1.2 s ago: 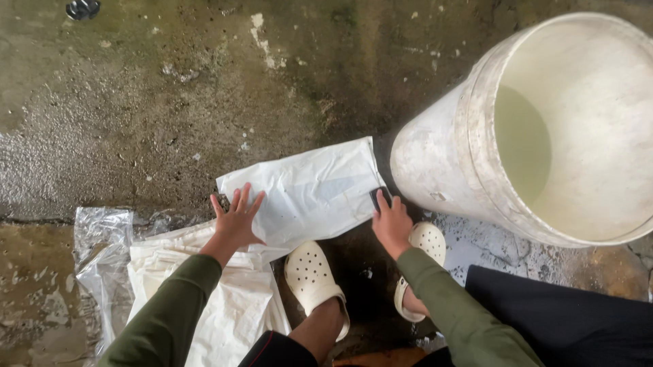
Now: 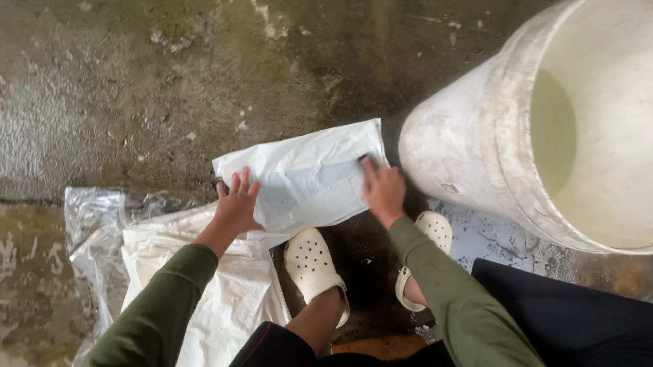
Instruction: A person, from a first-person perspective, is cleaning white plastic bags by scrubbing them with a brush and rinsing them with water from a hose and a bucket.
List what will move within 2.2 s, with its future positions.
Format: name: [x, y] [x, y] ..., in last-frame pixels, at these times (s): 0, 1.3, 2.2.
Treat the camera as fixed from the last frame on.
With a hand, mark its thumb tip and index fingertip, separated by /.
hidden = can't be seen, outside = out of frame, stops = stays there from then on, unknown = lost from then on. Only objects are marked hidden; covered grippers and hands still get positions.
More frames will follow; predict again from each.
black scrub brush: [367, 164] [343, 166] [371, 163]
left hand: [264, 238]/[257, 192] [263, 234]/[256, 189] [303, 237]/[297, 204]
right hand: [365, 186]/[363, 165] [344, 185]/[336, 170] [362, 179]/[380, 171]

